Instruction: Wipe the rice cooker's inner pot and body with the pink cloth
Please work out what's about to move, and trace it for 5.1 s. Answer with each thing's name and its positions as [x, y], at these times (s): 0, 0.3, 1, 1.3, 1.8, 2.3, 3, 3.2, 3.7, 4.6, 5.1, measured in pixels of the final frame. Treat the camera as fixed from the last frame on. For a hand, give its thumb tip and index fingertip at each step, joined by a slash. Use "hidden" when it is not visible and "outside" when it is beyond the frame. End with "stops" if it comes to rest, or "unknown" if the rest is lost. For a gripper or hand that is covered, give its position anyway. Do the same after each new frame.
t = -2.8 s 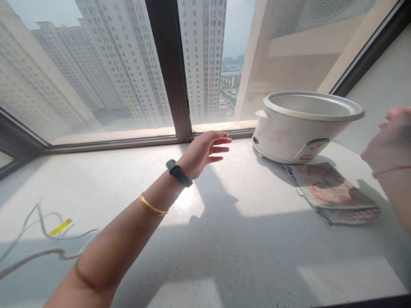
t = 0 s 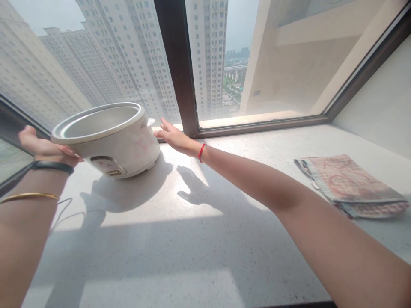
pink checked cloth: [350, 185] [350, 185] [214, 236] [149, 220] [117, 197] [108, 208] stops
right hand: [147, 129]/[156, 118] [270, 153]/[269, 157] [221, 231]/[215, 197] [225, 196]/[220, 166] [251, 180]/[248, 161] [255, 177]/[247, 174] [254, 180]/[251, 184] [258, 176]/[255, 186] [260, 174]/[256, 173] [260, 172]/[257, 170] [259, 175]/[255, 174]

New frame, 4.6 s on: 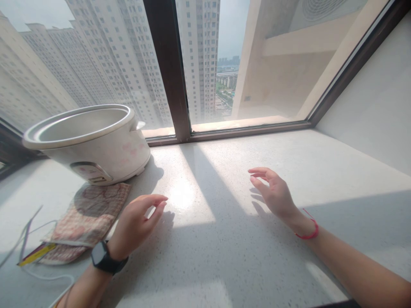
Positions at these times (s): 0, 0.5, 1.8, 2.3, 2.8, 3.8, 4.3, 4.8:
left hand: [164, 203]/[166, 202] [165, 204]/[167, 202] [166, 207]/[169, 206] [167, 208]/[170, 207] [168, 208]/[171, 207] stops
right hand: [251, 176]/[249, 173] [250, 179]/[246, 178] [247, 182]/[243, 184] stops

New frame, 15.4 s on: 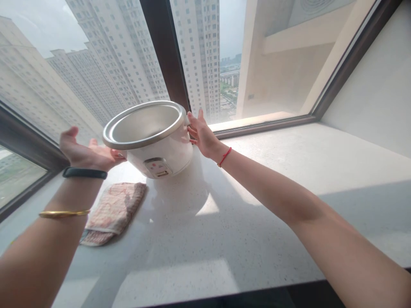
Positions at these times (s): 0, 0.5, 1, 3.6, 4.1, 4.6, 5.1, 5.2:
white rice cooker body: [156, 152] [208, 148] [212, 143] [214, 140] stops
grey metal inner pot: [145, 125] [203, 119] [211, 116] [106, 118] [178, 212] [197, 210] [203, 247] [204, 253]
pink checked cloth: [116, 211] [116, 211] [116, 211] [237, 192] [233, 221] [185, 226] [213, 244] [217, 242]
right hand: [187, 110]/[202, 110] [246, 108]/[246, 98] [250, 112]/[247, 101] [227, 211]/[229, 177] [239, 203]/[233, 175] [182, 244]/[171, 238] [226, 278]/[204, 227] [230, 266]/[207, 225]

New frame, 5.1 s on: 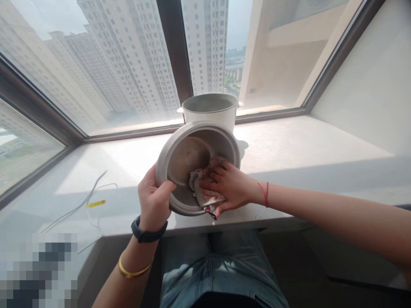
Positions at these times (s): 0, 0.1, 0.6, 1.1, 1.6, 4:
pink checked cloth: [205, 186] [208, 184] [196, 191] [202, 187] [202, 187] [188, 189]
left hand: [175, 183]/[173, 167] [175, 179]/[174, 162] [168, 148]/[162, 136] [167, 174]/[152, 152] [173, 162]/[153, 140] [168, 169]/[153, 146]
right hand: [213, 214]/[199, 185] [217, 209]/[202, 184] [209, 207]/[193, 192] [212, 201]/[197, 184] [215, 199]/[200, 183] [190, 202]/[182, 199]

